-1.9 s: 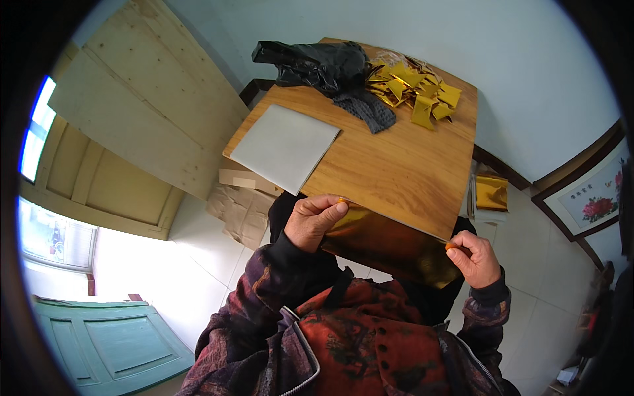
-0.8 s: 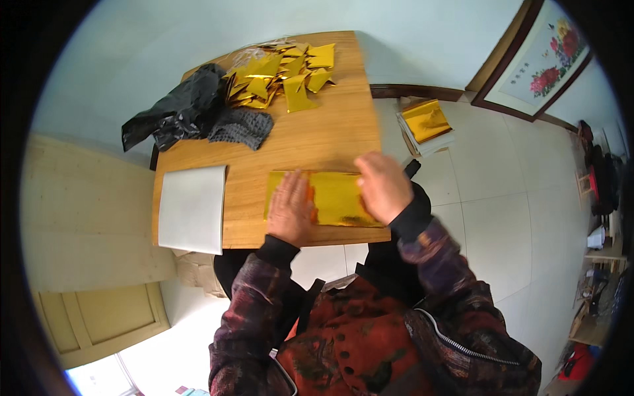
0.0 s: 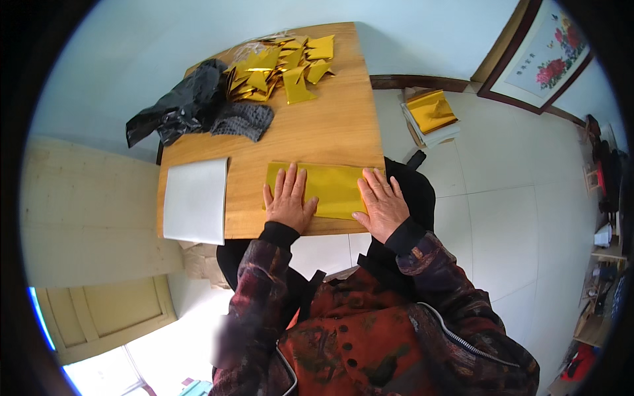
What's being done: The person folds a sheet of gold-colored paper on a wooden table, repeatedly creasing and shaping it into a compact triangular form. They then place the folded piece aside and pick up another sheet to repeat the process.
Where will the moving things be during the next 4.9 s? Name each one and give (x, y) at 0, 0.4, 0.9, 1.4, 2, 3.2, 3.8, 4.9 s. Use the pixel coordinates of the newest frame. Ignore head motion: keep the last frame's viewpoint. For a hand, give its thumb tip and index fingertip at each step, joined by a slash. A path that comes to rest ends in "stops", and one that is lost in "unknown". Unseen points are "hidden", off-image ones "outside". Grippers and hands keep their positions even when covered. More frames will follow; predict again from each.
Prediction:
gold foil paper sheet: (327, 191) (313, 192) (315, 194) (314, 194) (315, 193) (310, 190) stops
left hand: (313, 200)/(300, 171) (356, 241)/(356, 210) (359, 235)/(359, 218) (357, 238)/(356, 219) (359, 236)/(358, 216) (331, 194)/(327, 200) (328, 187)/(321, 193) (330, 185)/(321, 191)
right hand: (355, 213)/(361, 180) (372, 214)/(361, 194) (389, 194)/(376, 181) (384, 190)/(380, 178) (385, 192)/(376, 177) (382, 191)/(382, 186) (375, 185)/(383, 184) (375, 184)/(382, 182)

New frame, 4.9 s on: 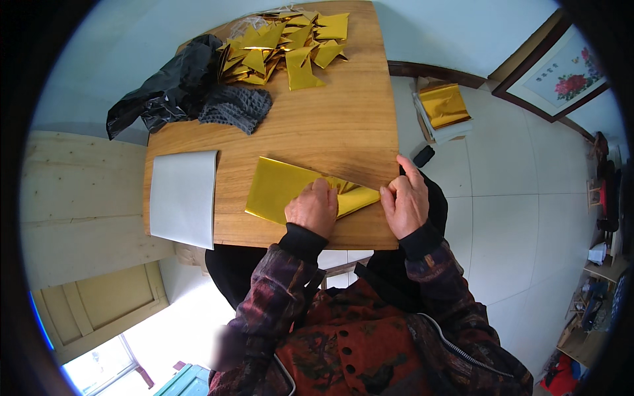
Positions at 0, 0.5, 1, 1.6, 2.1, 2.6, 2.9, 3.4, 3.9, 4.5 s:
left hand: (333, 188)/(323, 194) (332, 186)/(321, 190) (330, 188)/(319, 191) (329, 189)/(319, 193) (328, 184)/(322, 184) (338, 244)/(331, 211) (322, 242)/(326, 219) (315, 239)/(326, 222) (323, 236)/(328, 217) (314, 238)/(321, 224)
right hand: (384, 191)/(392, 190) (333, 236)/(336, 191) (335, 235)/(341, 191) unknown

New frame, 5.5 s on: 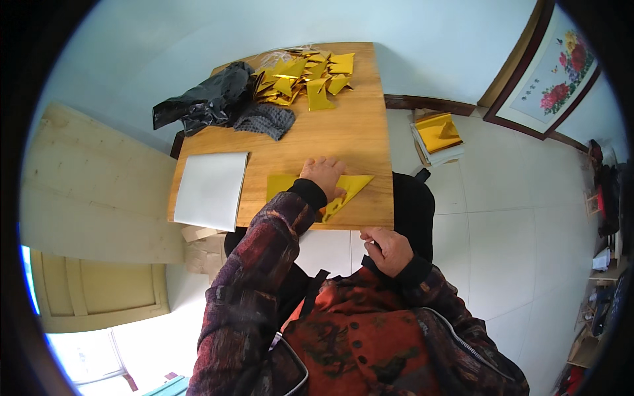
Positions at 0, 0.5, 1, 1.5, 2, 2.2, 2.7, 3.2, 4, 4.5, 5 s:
gold foil paper sheet: (313, 196) (319, 222) (341, 201) (336, 202) (341, 201) (343, 201) (344, 202) (343, 203) (339, 195) stops
left hand: (341, 193)/(340, 171) (314, 188)/(310, 173) (326, 203)/(324, 187) (333, 214)/(331, 185) (337, 237)/(335, 194) (340, 235)/(336, 194) (335, 239)/(341, 218) (336, 232)/(340, 219) (335, 216)/(330, 216) stops
right hand: (366, 245)/(363, 232) (337, 238)/(333, 230) (359, 196)/(357, 179) (334, 213)/(341, 174) (371, 218)/(370, 183) (381, 242)/(379, 209) (400, 219)/(394, 208) (398, 218)/(393, 209) (390, 213)/(396, 210) stops

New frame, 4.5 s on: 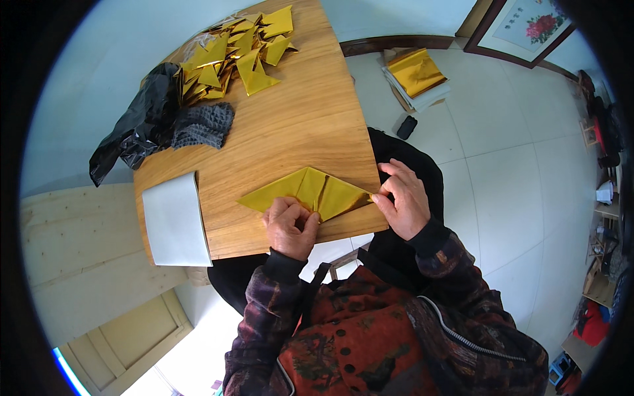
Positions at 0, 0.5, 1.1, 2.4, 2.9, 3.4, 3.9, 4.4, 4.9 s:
left hand: (315, 218)/(307, 223) (316, 217)/(307, 223) (314, 217)/(305, 221) (314, 216)/(306, 221) (311, 216)/(304, 212) (308, 216)/(310, 207) stops
right hand: (377, 196)/(387, 195) (377, 196)/(387, 195) (352, 226)/(356, 202) (334, 247)/(328, 209) (332, 248)/(318, 213) (345, 231)/(318, 210) (386, 221)/(377, 188) (334, 248)/(321, 210) (362, 224)/(361, 190)

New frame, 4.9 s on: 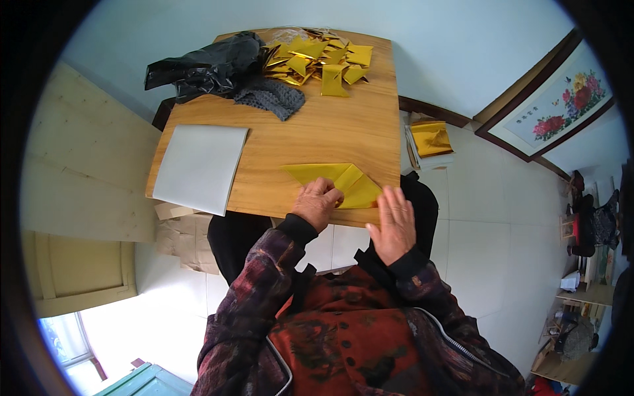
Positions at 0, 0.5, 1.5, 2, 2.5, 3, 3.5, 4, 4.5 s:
gold foil paper sheet: (339, 184) (339, 185) (337, 187) (331, 204) stops
left hand: (333, 203)/(336, 200) (328, 188)/(330, 185) (316, 189)/(316, 185) (310, 226)/(313, 219) (311, 199)/(312, 194) (310, 196)/(316, 187) stops
right hand: (370, 227)/(382, 196) (345, 212)/(349, 184) (363, 193)/(366, 180) (354, 220)/(349, 203) (355, 226)/(350, 196) (353, 229)/(350, 201) stops

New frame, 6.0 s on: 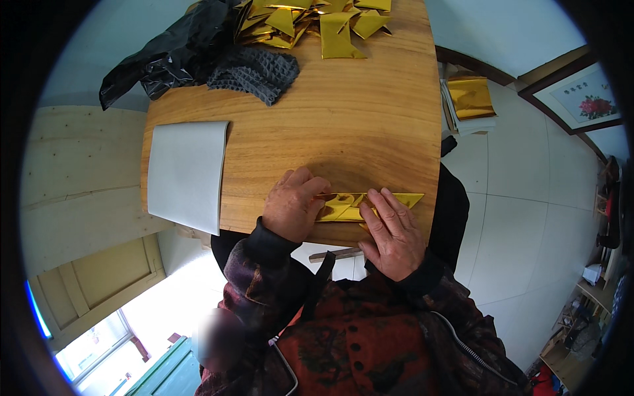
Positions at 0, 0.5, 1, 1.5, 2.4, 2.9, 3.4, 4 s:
gold foil paper sheet: (345, 207) (345, 207) (344, 207) (344, 206) (349, 195) stops
left hand: (318, 202)/(325, 191) (318, 202)/(325, 191) (319, 201)/(326, 191) (318, 201)/(325, 189) (331, 205)/(332, 187) (343, 207)/(331, 186) (365, 231)/(343, 186) (359, 236)/(362, 195)
right hand: (365, 244)/(364, 207) (366, 243)/(364, 207) (365, 244)/(364, 207) (365, 242)/(364, 206) (366, 228)/(365, 198) (364, 221)/(365, 193) (366, 221)/(366, 192) (372, 233)/(370, 199)

